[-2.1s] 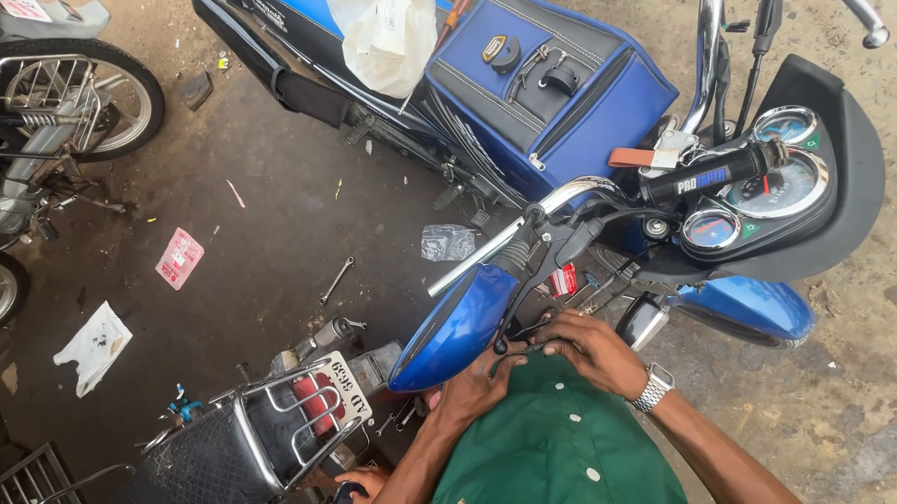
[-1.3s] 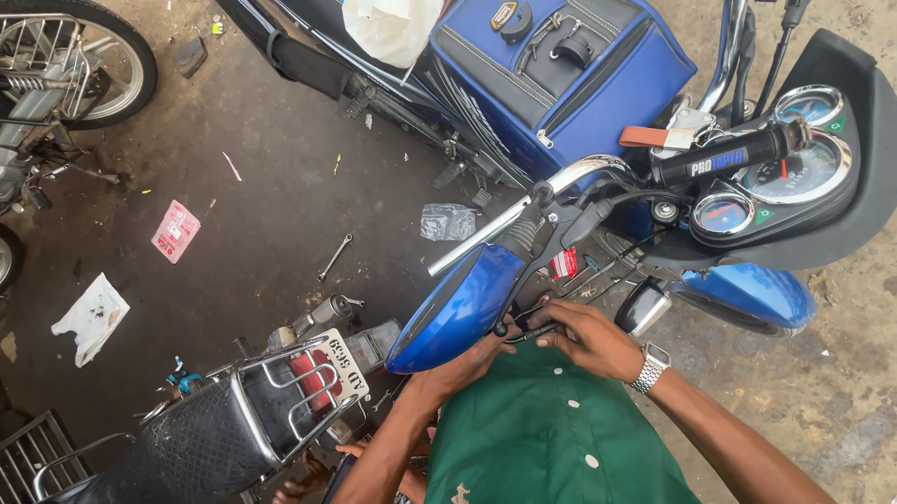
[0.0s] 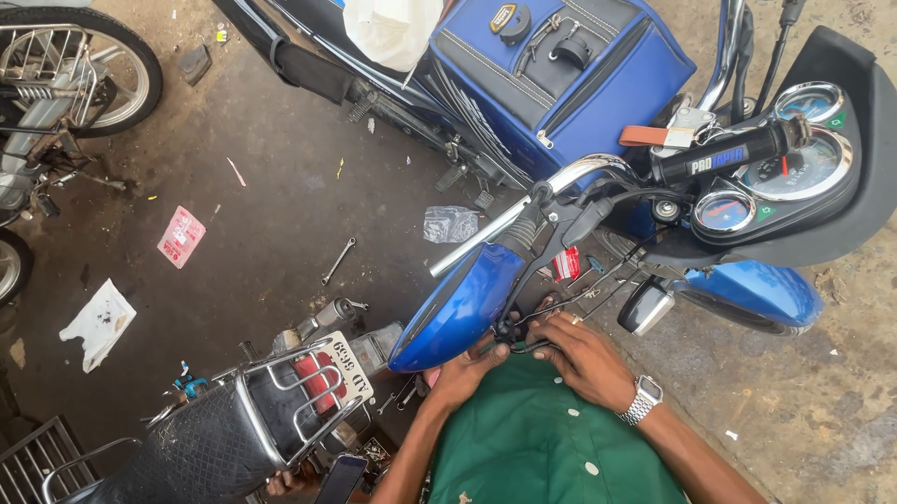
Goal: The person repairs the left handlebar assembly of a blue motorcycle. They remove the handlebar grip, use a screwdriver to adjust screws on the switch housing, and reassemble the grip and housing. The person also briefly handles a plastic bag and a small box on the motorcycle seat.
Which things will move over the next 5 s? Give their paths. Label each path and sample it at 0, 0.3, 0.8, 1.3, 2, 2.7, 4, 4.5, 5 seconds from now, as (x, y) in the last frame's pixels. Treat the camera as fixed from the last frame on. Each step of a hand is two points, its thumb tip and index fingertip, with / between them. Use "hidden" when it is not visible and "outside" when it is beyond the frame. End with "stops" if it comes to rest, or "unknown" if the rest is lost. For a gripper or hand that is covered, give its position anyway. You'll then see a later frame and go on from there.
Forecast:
black Pro Taper throttle grip: (727, 153) (727, 153) (727, 153) (727, 153) (727, 153) (727, 153) (727, 153) (727, 153) (667, 98)
thin black throttle cable: (563, 302) (570, 296) (581, 304) (584, 305) (604, 279) (573, 234) (584, 184) hidden hidden
left hand: (509, 351)/(502, 314) (492, 338)/(488, 323) (483, 330)/(485, 330) (473, 324)/(478, 328) (483, 283)/(501, 287) (460, 241)/(475, 240) (455, 163)/(480, 176) (452, 172)/(475, 183) (514, 178)/(531, 191)
right hand: (538, 355)/(532, 331) (518, 367)/(524, 331) (493, 363)/(505, 335) (494, 366)/(507, 337) (491, 338)/(506, 297) (614, 211)/(601, 204) (489, 222)/(507, 217) (639, 176)/(667, 171) (663, 111)/(731, 137)

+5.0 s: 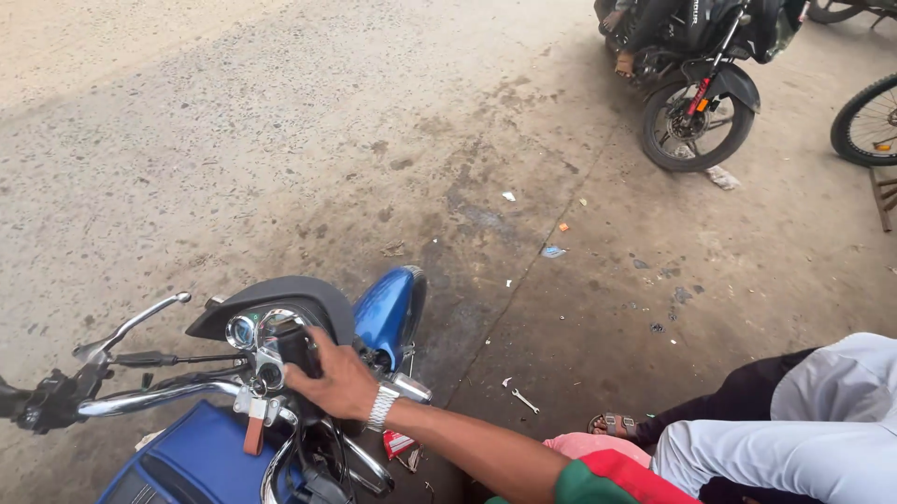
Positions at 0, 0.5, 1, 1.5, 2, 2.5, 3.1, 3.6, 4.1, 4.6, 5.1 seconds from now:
black Pro Taper throttle grip: (271, 367) (380, 458) outside outside outside (418, 503) (406, 489) outside outside outside outside
lower switch housing with red button: hidden outside outside outside outside (345, 494) (351, 462) (364, 473) (352, 447) (341, 419) (351, 418)
left hand: (333, 482)/(344, 464) outside outside outside outside outside/(361, 503) (379, 467)/(365, 468) outside/(357, 487) (356, 446)/(349, 452) (375, 422)/(339, 426) (378, 420)/(351, 438)
right hand: (289, 373)/(308, 331) outside outside outside outside outside (411, 442)/(386, 431) (374, 399)/(359, 402) (378, 406)/(356, 410) (378, 397)/(351, 406) (378, 408)/(351, 416)

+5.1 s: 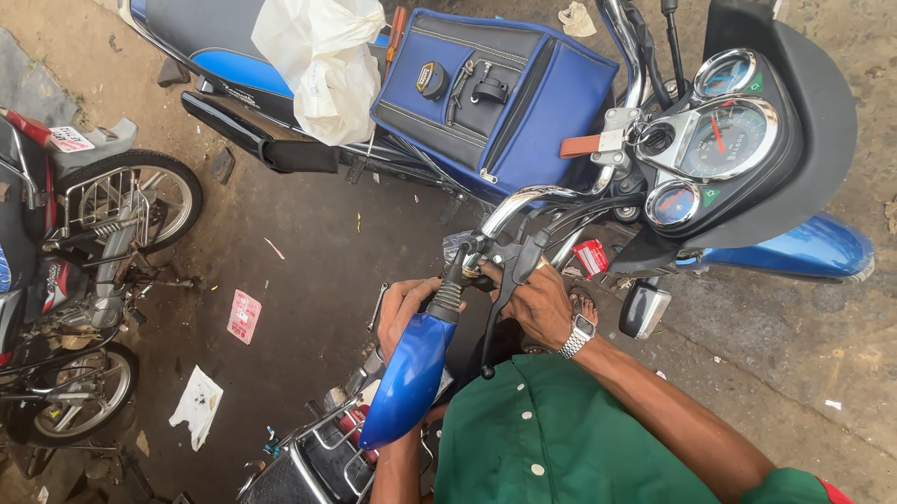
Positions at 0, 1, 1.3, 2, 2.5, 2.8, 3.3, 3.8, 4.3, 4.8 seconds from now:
black Pro Taper throttle grip: (429, 308) hidden hidden (394, 297) (360, 305) (340, 300) (352, 304) (358, 313) (348, 302) (346, 309)
lower switch housing with red button: (475, 269) (465, 262) (463, 266) (439, 270) (416, 266) (412, 269) (408, 270) (414, 268) (407, 266) (386, 270)
thin black throttle cable: (563, 241) (564, 232) (563, 234) (548, 256) (528, 260) (521, 265) (526, 258) (534, 261) (531, 261) (523, 264)
left hand: (463, 306)/(438, 282) (448, 300)/(439, 274) (454, 294)/(438, 270) (428, 289)/(436, 254) (399, 290)/(416, 256) (391, 323)/(395, 276) (397, 334)/(397, 281) (397, 305)/(420, 300) (393, 319)/(404, 281) (418, 295)/(425, 250)
right hand: (504, 289)/(485, 264) (504, 288)/(486, 259) (507, 287)/(483, 260) (481, 295)/(490, 280) (460, 286)/(456, 285) (454, 288)/(445, 285) (449, 286)/(443, 281) (461, 285)/(456, 287) (461, 287)/(458, 288) (482, 300)/(495, 285)

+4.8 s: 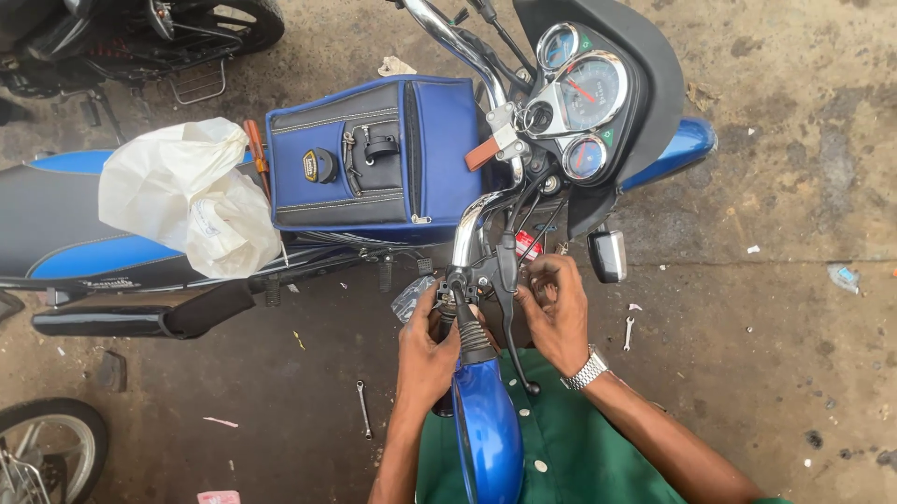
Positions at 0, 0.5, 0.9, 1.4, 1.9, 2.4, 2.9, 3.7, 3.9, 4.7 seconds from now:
black Pro Taper throttle grip: (444, 350) (474, 309) (485, 304) (483, 310) (477, 343) (473, 334) stops
lower switch housing with red button: (453, 297) (477, 276) (490, 272) (493, 276) (486, 284) (486, 268) stops
thin black throttle cable: (537, 238) (550, 202) (547, 189) (550, 187) (547, 187) (552, 195) (551, 185) (554, 205) (554, 214) (558, 220)
left hand: (470, 316)/(447, 278) (484, 295)/(458, 262) (492, 293)/(464, 256) (493, 290)/(466, 250) (474, 334)/(474, 323) (506, 295)/(508, 287) (526, 249)/(526, 248) (538, 251)/(530, 244) (536, 255)/(530, 251) (536, 257)/(531, 255)
right hand: (519, 290)/(525, 270) (540, 265)/(534, 261) (544, 255)/(533, 250) (542, 246)/(532, 244) (549, 245)/(545, 244) (544, 267)/(528, 258) (552, 239)/(558, 228) (557, 238)/(558, 229) (562, 243)/(550, 232) (563, 250)/(550, 235)

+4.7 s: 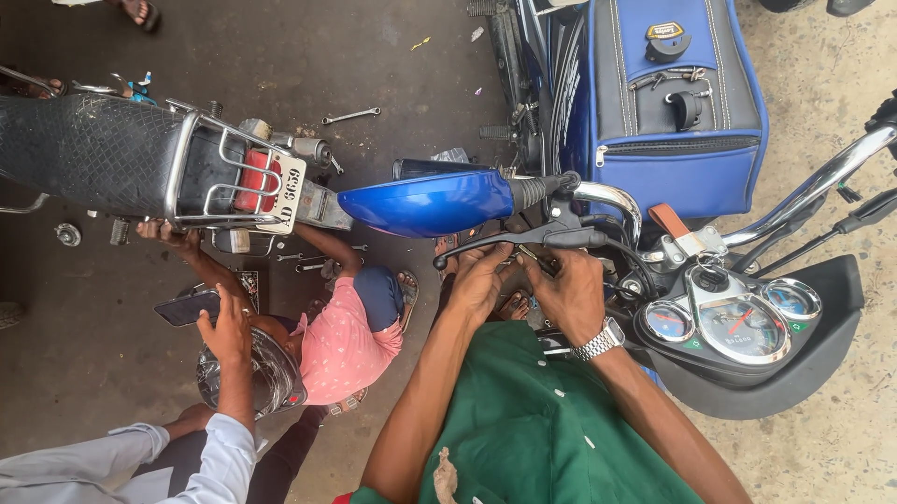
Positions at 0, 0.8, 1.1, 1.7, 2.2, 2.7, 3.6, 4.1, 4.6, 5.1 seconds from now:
black Pro Taper throttle grip: (442, 168) (449, 173) (432, 178) (431, 179) (422, 174) (419, 170) (421, 165) (403, 166) (398, 162) (402, 171)
lower switch housing with red button: (506, 178) (506, 178) (494, 184) (489, 199) (482, 190) (485, 183) (483, 183) (481, 168) (480, 162) (492, 146)
thin black throttle cable: (547, 260) (546, 279) (535, 279) (517, 284) (513, 277) (514, 270) (512, 268) (511, 268) (521, 276) (525, 263)
left hand: (508, 244)/(511, 240) (437, 200)/(452, 163) (429, 197)/(446, 160) (412, 201)/(449, 162) (410, 199)/(451, 166) (429, 187)/(460, 171) (431, 181)/(454, 164) (452, 137)/(481, 163) (450, 168)/(484, 162) (469, 161)/(495, 156)
right hand: (520, 258)/(533, 250) (500, 229)/(481, 218) (492, 224)/(488, 204) (469, 231)/(477, 222) (469, 225)/(473, 220) (477, 209)/(468, 211) (480, 206)/(471, 205) (481, 257)/(470, 243) (509, 268)/(489, 267) (632, 134)/(648, 129)

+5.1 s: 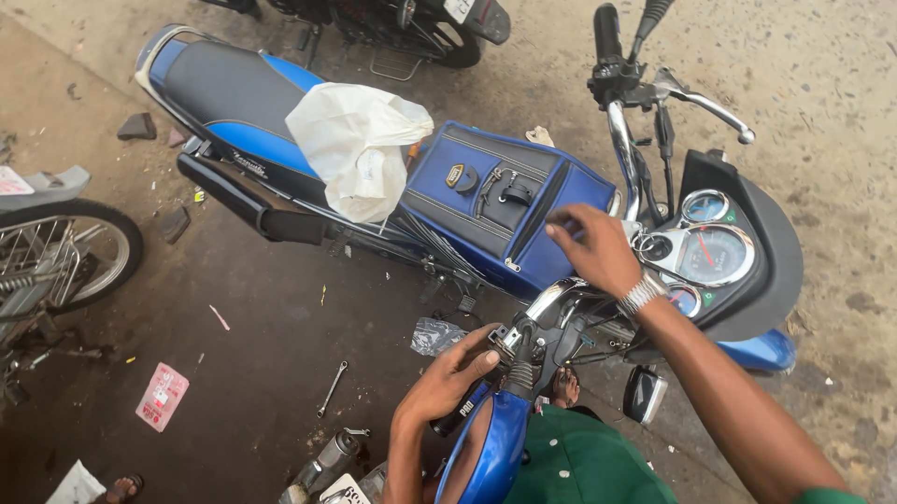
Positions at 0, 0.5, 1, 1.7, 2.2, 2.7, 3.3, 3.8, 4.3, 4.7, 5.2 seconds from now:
black Pro Taper throttle grip: (461, 406) (454, 395) (418, 396) (422, 387) (424, 384) (434, 387) (438, 388) (438, 386) (439, 384) (443, 386) hidden
black switch housing top cover: (516, 195) (538, 187) (539, 391) (523, 430) (494, 358) (495, 353) (499, 354) (500, 353) (508, 354) (516, 350) hidden
lower switch housing with red button: (507, 340) (495, 340) (462, 348) (466, 340) (460, 338) (467, 339) (473, 339) (473, 337) (476, 337) (478, 339) hidden
left hand: (497, 356)/(497, 327) (481, 355)/(493, 330) (446, 363)/(464, 329) (448, 354)/(470, 327) (453, 353)/(473, 327) (469, 346)/(480, 331) (475, 347)/(483, 331) stops
right hand: (549, 232)/(551, 218) (528, 209)/(532, 182) (489, 391)/(519, 376) (513, 420)/(522, 402) (468, 356)/(485, 340) (476, 354)/(477, 332) (483, 352)/(493, 340) (478, 353)/(489, 339) (548, 272)/(553, 270) (460, 187)/(463, 175) (436, 192)/(439, 155)

